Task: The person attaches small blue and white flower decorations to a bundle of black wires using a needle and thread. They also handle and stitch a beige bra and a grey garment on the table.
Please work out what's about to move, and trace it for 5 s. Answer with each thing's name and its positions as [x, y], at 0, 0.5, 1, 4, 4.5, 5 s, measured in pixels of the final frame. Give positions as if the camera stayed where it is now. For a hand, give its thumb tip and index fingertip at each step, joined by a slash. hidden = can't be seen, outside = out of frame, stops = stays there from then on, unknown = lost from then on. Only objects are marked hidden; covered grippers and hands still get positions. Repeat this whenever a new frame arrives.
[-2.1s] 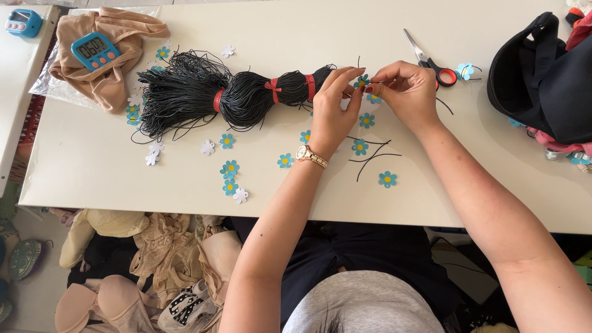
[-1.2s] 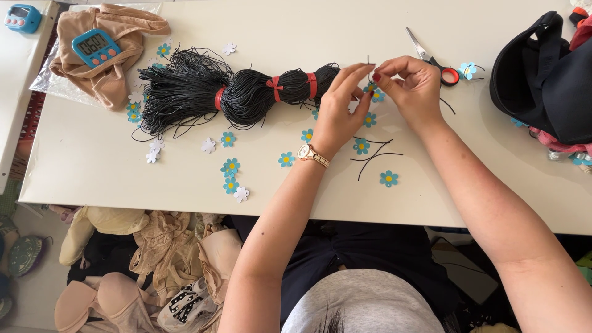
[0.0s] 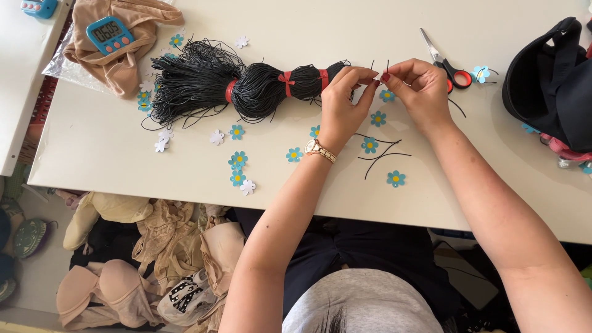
beige lace bra: [166, 237] [166, 237] [166, 237] [104, 239] [60, 263] [63, 253]
blue and white flower tag: [379, 80] [379, 80] [379, 82] hidden hidden [402, 82]
left hand: [373, 83]/[377, 77] [370, 84]/[374, 80] [375, 89]/[359, 69] [57, 224]/[46, 235] [81, 208]/outside [98, 246]/outside

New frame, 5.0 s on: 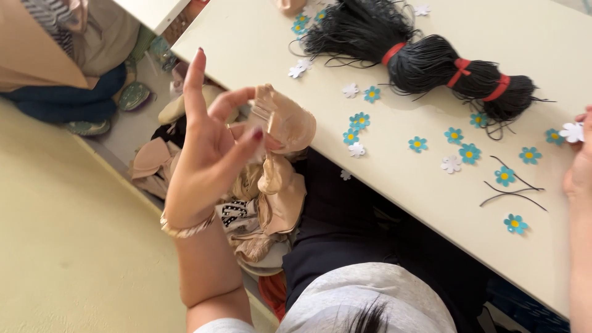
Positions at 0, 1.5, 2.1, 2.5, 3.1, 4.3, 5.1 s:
beige lace bra: [285, 125] outside outside outside outside [585, 18] [583, 18]
blue and white flower tag: [572, 132] outside outside [577, 121] [574, 120] [558, 124] [556, 122]
left hand: [259, 135]/[196, 58] outside [550, 89]/outside [565, 89]/[532, 48] [579, 87]/[568, 41] [564, 109]/[590, 61] [562, 111]/[589, 60]
right hand: [590, 114]/[585, 107] outside outside [591, 99]/[584, 101] [584, 100]/[578, 102] [577, 106]/[576, 107] [569, 107]/[565, 111]

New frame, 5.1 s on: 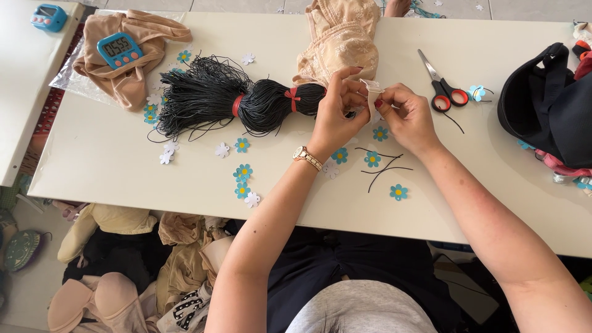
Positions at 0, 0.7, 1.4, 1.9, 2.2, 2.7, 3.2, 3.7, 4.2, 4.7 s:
blue and white flower tag: [376, 114] [374, 116] [375, 114] [374, 96] [382, 103] [380, 102] [375, 100] [373, 105] [375, 116] hidden
left hand: [369, 108]/[359, 70] [369, 107]/[361, 70] [365, 103]/[363, 75] [363, 98]/[362, 81] [371, 101]/[371, 97] [369, 99]/[366, 101] [370, 96]/[370, 95] [373, 99]/[366, 90] [371, 100]/[366, 97] [376, 108]/[371, 88]
right hand: [376, 100]/[376, 104] [376, 102]/[376, 105] [379, 98]/[377, 96] [386, 92]/[383, 92] [394, 88]/[392, 91] [395, 87]/[395, 92] [379, 91]/[378, 91] [373, 99]/[374, 96] [374, 101]/[370, 99] [378, 99]/[376, 102]

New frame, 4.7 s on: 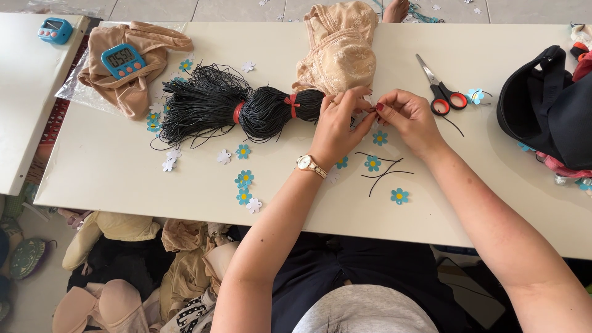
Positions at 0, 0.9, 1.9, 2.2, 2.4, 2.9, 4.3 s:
left hand: [375, 113]/[370, 94] [363, 118]/[364, 92] [365, 117]/[362, 88] [365, 115]/[365, 88] [362, 112]/[367, 88] [367, 112]/[368, 90] [364, 116]/[374, 102]
right hand: [377, 104]/[376, 107] [377, 105]/[373, 108] [375, 107]/[377, 109] [377, 108]/[379, 108] [378, 107]/[379, 107] [377, 108]/[378, 109] [395, 93]/[397, 97]

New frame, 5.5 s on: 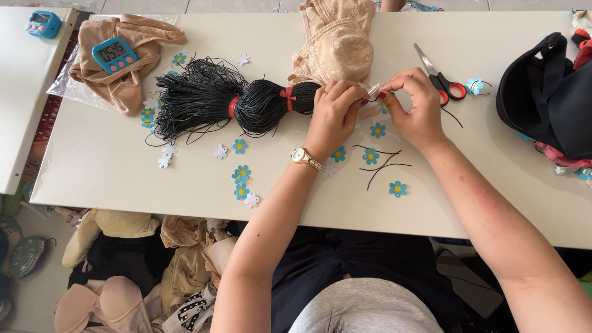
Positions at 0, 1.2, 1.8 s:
left hand: [363, 99]/[366, 99] [341, 89]/[344, 69] [341, 89]/[346, 71]
right hand: [380, 88]/[383, 93] [415, 71]/[416, 58] [423, 260]/[419, 252]

